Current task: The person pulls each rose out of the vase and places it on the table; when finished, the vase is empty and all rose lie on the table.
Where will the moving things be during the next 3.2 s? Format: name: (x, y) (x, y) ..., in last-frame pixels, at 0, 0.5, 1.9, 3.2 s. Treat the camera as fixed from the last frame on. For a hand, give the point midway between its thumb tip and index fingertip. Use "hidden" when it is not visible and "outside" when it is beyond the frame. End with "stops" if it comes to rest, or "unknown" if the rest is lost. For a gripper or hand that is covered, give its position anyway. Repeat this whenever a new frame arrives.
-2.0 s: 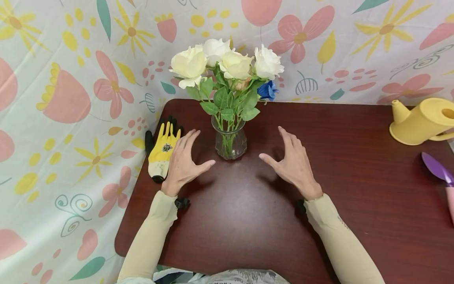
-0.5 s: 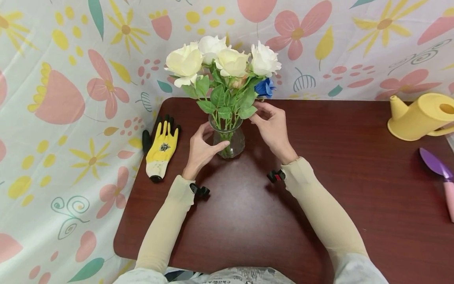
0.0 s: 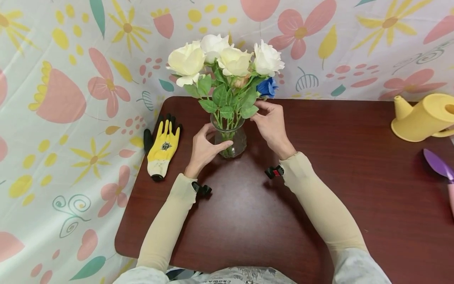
blue rose: (267, 88) (267, 88) (284, 79) (345, 61)
right hand: (253, 106) (252, 107) (262, 95) (305, 69)

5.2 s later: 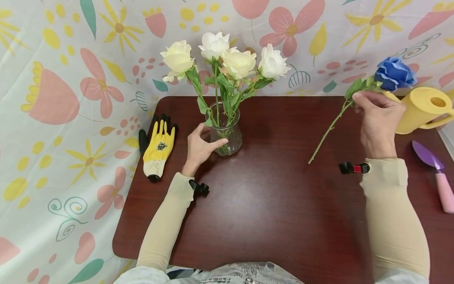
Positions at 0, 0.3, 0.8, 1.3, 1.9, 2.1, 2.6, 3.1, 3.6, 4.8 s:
blue rose: (394, 75) (382, 82) (368, 91) (359, 100) (354, 104) (353, 104) (342, 107) stops
right hand: (363, 92) (360, 101) (357, 111) (354, 119) (351, 122) (352, 123) (356, 125) (354, 122) (345, 114) (272, 108)

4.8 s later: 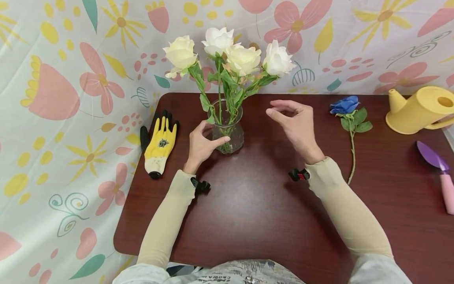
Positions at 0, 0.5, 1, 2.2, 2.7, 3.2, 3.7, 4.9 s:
white rose: (278, 60) (278, 60) (278, 59) (289, 52) (284, 55) (285, 52) (310, 43) (394, 20)
right hand: (276, 106) (253, 101) (248, 99) (253, 92) (252, 94) (253, 91) (264, 82) (310, 56)

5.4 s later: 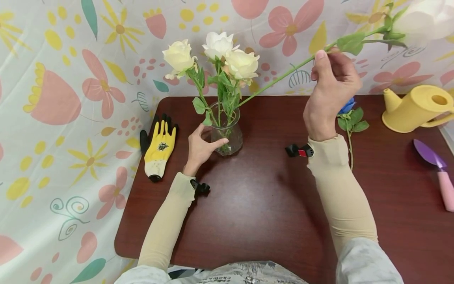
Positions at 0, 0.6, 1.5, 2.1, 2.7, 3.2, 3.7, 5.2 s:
white rose: (424, 21) (443, 30) (404, 43) (353, 72) (332, 90) (327, 99) (324, 101) (319, 104)
right hand: (328, 51) (361, 56) (357, 92) (340, 114) (332, 126) (332, 132) (334, 134) (329, 118)

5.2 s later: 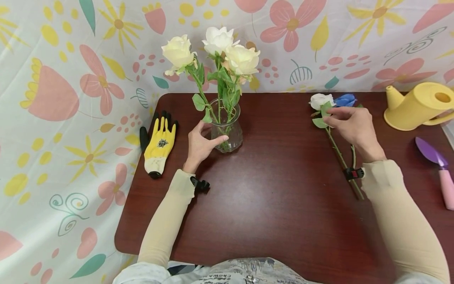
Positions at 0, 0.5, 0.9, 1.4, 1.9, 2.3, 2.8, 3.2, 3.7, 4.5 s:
pale yellow rose: (243, 60) (243, 60) (243, 60) (243, 60) (243, 60) (241, 60) (248, 53) (261, 43) (284, 29) (327, 18)
right hand: (331, 116) (306, 105) (276, 105) (250, 101) (240, 97) (240, 97) (243, 93) (251, 87) (264, 78) (290, 66)

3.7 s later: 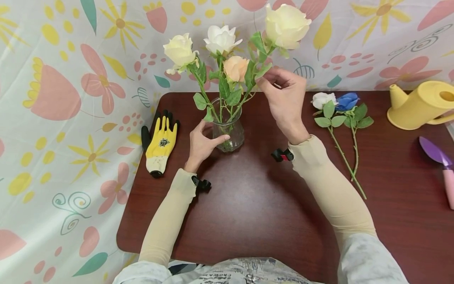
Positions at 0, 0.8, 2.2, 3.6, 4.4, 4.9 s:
pale yellow rose: (287, 27) (330, 16) (419, 17) (323, 73) (307, 94) (305, 98)
right hand: (266, 77) (292, 64) (360, 60) (322, 104) (314, 115) (314, 118)

